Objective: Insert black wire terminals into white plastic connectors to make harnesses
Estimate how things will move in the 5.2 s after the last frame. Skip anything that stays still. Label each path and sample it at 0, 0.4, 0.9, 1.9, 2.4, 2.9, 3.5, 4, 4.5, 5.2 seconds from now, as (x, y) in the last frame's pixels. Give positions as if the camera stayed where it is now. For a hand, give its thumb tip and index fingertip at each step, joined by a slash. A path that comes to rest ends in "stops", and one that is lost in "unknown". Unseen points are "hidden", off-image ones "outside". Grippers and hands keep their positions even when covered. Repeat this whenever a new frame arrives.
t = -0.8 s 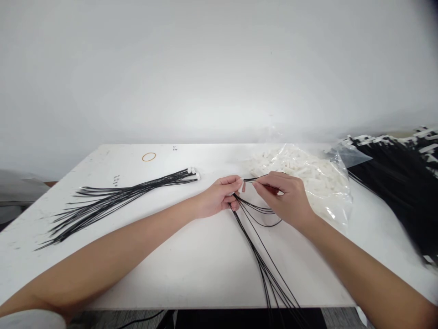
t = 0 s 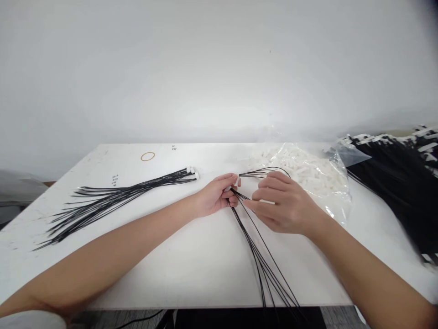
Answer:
right hand: (257, 203)/(248, 204) (256, 201)/(250, 201) (375, 129)/(353, 131) (264, 189)/(268, 197) (265, 188)/(266, 196) (267, 184)/(266, 190) (260, 185)/(254, 186) (261, 185)/(254, 187) (251, 195)/(250, 196) (246, 204)/(248, 211)

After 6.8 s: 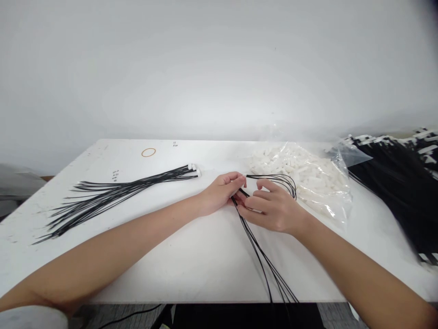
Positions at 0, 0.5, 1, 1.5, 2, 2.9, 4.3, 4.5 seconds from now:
left hand: (247, 176)/(245, 187) (246, 175)/(245, 186) (246, 176)/(245, 186) (245, 175)/(244, 185) (244, 173)/(243, 185) (241, 171)/(242, 181) stops
right hand: (247, 203)/(247, 210) (248, 203)/(250, 212) (249, 204)/(250, 210) (253, 202)/(249, 206) (331, 144)/(321, 145) (268, 185)/(263, 184) (268, 185)/(267, 193) (266, 185)/(267, 192)

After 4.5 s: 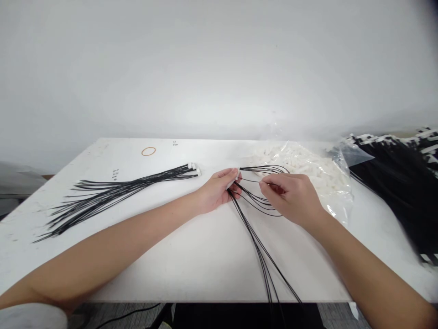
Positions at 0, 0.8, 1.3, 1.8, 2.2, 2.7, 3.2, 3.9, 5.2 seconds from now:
right hand: (267, 185)/(267, 192) (253, 186)/(255, 194) (252, 195)/(246, 195) (247, 202)/(246, 208) (247, 205)/(243, 204) (313, 149)/(311, 154) (330, 142)/(332, 144) (261, 190)/(263, 194) (258, 187)/(259, 191)

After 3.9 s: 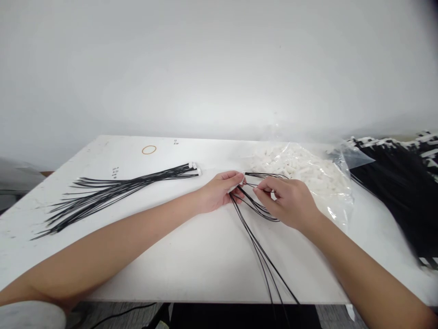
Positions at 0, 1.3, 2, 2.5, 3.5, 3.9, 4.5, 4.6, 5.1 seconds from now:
right hand: (262, 191)/(264, 195) (259, 188)/(260, 192) (258, 189)/(260, 194) (257, 194)/(253, 195) (251, 200)/(246, 206) (273, 180)/(273, 179) (298, 162)/(294, 161) (277, 180)/(277, 183) (274, 192)/(280, 199)

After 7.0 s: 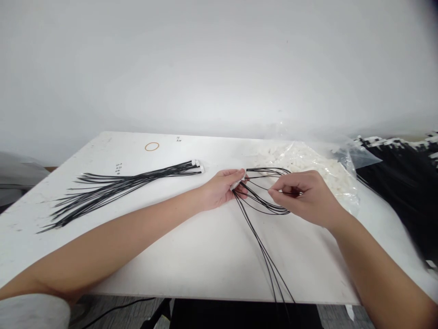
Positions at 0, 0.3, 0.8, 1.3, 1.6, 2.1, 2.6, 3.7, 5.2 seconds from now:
right hand: (274, 193)/(278, 202) (274, 196)/(275, 203) (274, 195)/(273, 201) (273, 195)/(273, 201) (274, 194)/(276, 201) (277, 191)/(280, 198) (275, 187)/(278, 196) (263, 186)/(260, 188) (253, 208)/(247, 212)

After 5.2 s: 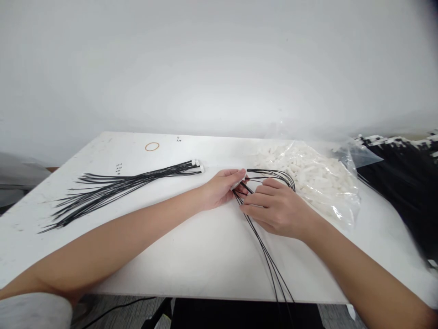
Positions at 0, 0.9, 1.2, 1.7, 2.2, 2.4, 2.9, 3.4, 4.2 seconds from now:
right hand: (252, 207)/(247, 212) (253, 205)/(248, 212) (252, 203)/(248, 209) (254, 204)/(249, 210) (256, 205)/(250, 204) (272, 189)/(268, 188) (392, 128)/(368, 135) (275, 184)/(279, 190) (267, 185)/(270, 194)

